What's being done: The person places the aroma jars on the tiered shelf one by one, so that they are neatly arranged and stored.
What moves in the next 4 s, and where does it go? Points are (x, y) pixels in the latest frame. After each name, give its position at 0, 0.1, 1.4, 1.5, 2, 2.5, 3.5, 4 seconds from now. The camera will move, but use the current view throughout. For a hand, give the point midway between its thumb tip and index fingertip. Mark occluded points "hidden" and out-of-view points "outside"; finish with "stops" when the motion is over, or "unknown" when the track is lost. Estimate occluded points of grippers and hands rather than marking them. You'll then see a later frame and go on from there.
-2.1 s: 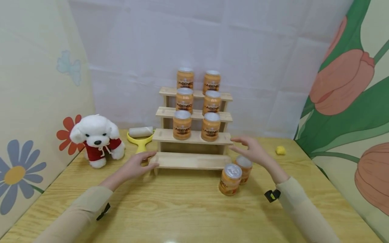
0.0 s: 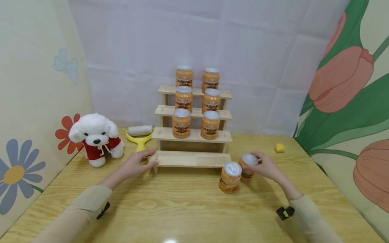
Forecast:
orange aroma jar with silver lid: (248, 167) (249, 170) (231, 162) (226, 160) (205, 157) (186, 156) (179, 151) (178, 149)
right hand: (233, 159) (235, 161) (218, 151) (213, 149) (192, 146) (174, 145) (167, 142) (167, 141)

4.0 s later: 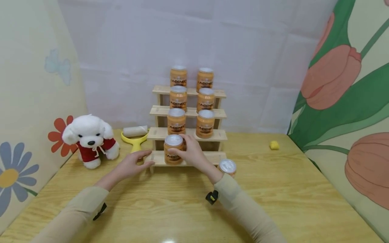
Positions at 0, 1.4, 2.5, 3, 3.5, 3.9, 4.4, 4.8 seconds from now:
orange aroma jar with silver lid: (226, 175) (226, 175) (224, 175) (222, 177) (223, 178) (222, 178) (218, 184) (216, 174)
right hand: (162, 141) (176, 145) (208, 161) (209, 163) (209, 169) (207, 171) (204, 174) (202, 165)

